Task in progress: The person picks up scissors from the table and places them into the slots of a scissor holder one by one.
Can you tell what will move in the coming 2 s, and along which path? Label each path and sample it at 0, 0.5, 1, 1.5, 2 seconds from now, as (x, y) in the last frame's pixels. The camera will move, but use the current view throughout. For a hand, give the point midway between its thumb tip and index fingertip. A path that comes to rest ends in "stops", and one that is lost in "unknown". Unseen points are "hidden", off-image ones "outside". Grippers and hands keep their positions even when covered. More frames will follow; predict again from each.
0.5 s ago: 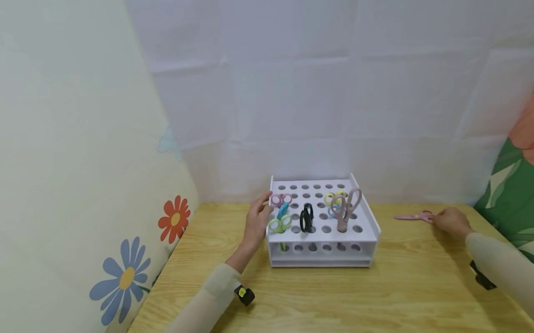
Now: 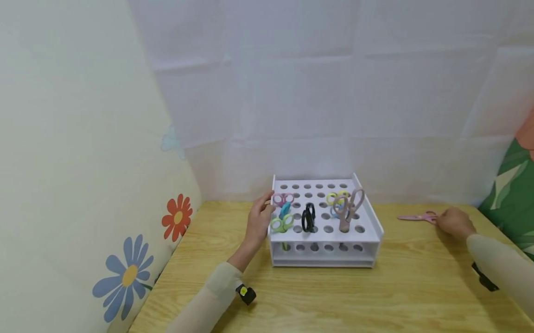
small pink scissors: (420, 217) (416, 211) (412, 205) (405, 183) (374, 163)

